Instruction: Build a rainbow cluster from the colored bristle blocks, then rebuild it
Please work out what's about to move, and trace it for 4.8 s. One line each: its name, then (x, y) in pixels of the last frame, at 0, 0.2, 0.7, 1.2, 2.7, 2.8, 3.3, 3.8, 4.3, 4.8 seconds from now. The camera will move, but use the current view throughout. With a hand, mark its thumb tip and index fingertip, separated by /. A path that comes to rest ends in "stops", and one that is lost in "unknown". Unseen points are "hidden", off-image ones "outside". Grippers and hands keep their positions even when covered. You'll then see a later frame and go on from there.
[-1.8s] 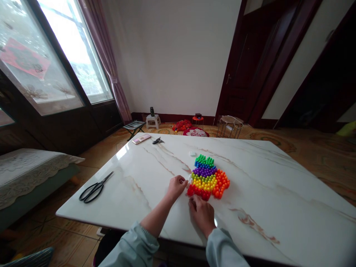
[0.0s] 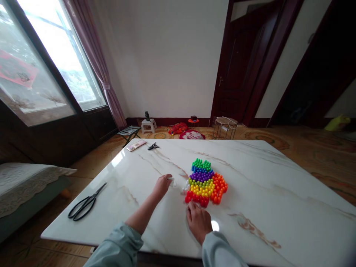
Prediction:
white bristle block: (172, 180) (182, 182) (186, 183) stops
left hand: (170, 181)/(173, 179) (178, 181)/(181, 179) (173, 184)/(176, 179) (173, 190)/(175, 184) (173, 190)/(174, 183) (173, 190)/(174, 183) (172, 190)/(175, 184) (172, 191)/(175, 185) (173, 190)/(175, 186) (174, 188)/(176, 185)
right hand: (191, 209)/(189, 209) (191, 209)/(189, 209) (190, 208)/(188, 208) (189, 209)/(190, 207) (206, 207)/(204, 210) (225, 192)/(220, 194) (240, 184)/(235, 178) (240, 184)/(232, 180) (240, 184)/(233, 179) (222, 184)/(224, 174)

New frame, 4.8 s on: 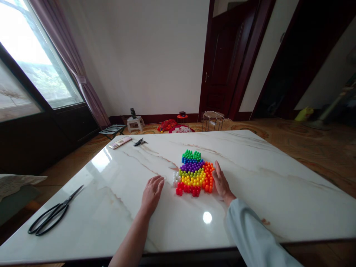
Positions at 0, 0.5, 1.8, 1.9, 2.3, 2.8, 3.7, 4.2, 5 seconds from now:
cluster of colored bristle blocks: (195, 174) (194, 174) (193, 173) (194, 173) (194, 173) (194, 173) (190, 172) (174, 167) (160, 169)
left hand: (162, 181)/(165, 179) (161, 179)/(164, 180) (174, 196)/(166, 175) (174, 196)/(167, 175) (173, 194)/(167, 176) (177, 200)/(169, 174) (185, 198)/(182, 177) (150, 190)/(147, 177) (156, 189)/(149, 177)
right hand: (212, 171)/(213, 162) (213, 164)/(213, 159) (181, 211)/(176, 196) (184, 209)/(179, 196) (195, 199)/(193, 193) (211, 174)/(219, 167) (186, 187)/(198, 174) (147, 182)/(153, 170) (170, 166)/(174, 161)

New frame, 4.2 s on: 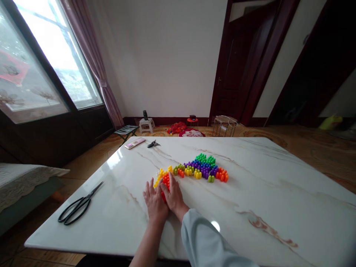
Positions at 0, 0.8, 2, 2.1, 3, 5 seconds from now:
cluster of colored bristle blocks: (189, 172) (175, 173) (159, 174) (159, 174) (158, 175) (155, 179)
left hand: (165, 193)/(162, 180) (170, 192)/(164, 180) (167, 191)/(160, 179) (164, 191)/(158, 180) (181, 161)/(179, 150) (161, 214)/(143, 195)
right hand: (163, 185)/(169, 173) (185, 170)/(188, 166) (179, 169)/(181, 167) (176, 176)/(178, 172) (189, 192)/(190, 179) (171, 165)/(173, 161)

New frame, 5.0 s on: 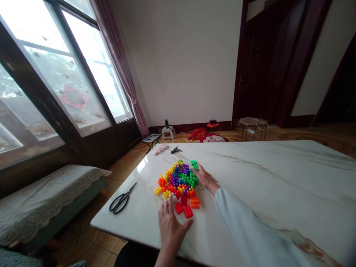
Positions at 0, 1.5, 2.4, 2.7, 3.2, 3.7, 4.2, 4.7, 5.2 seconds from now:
cluster of colored bristle blocks: (179, 182) (188, 181) (192, 183) (196, 183) (196, 183) (197, 184) (198, 184) stops
left hand: (187, 217)/(170, 196) (195, 184)/(189, 170) (206, 178)/(208, 171) (188, 173)/(195, 165) (196, 174)/(201, 170) (203, 173)/(202, 165) (199, 186)/(199, 178) (200, 206)/(202, 196) (209, 178)/(209, 174)
right hand: (194, 170)/(196, 167) (220, 189)/(222, 180) (213, 191)/(218, 183) stops

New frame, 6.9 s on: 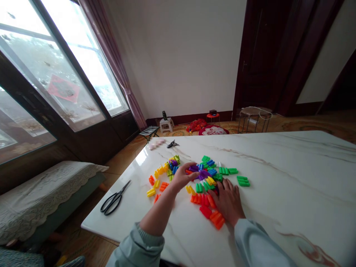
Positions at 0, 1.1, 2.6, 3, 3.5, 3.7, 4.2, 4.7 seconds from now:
cluster of colored bristle blocks: (196, 182) (201, 182) (203, 183) (201, 183) (201, 184) (201, 185) (202, 184) (206, 183)
left hand: (200, 174)/(197, 165) (189, 161)/(190, 158) (191, 166)/(190, 165) (175, 172)/(174, 166) (172, 189)/(168, 179) (176, 193)/(176, 182) (175, 190)/(177, 182) (192, 176)/(191, 169)

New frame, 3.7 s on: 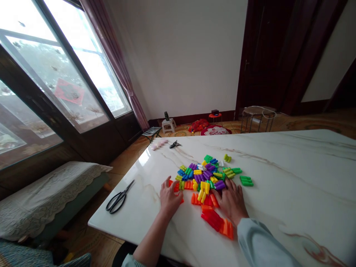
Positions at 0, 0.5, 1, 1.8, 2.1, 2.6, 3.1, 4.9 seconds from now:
cluster of colored bristle blocks: (204, 185) (204, 184) (208, 183) (204, 184) (206, 183) (214, 187) (218, 187) (220, 190)
left hand: (179, 192)/(179, 182) (177, 190)/(180, 182) (194, 176)/(194, 169) (171, 191)/(162, 182) (178, 175)/(172, 169) (201, 175)/(198, 169) (190, 162)/(187, 159) unknown
right hand: (215, 190)/(220, 185) (214, 190)/(220, 185) (214, 190)/(219, 185) (223, 186)/(224, 183) (238, 176)/(246, 170) (235, 175)/(238, 170) (239, 169)/(241, 163) (250, 168)/(249, 163)

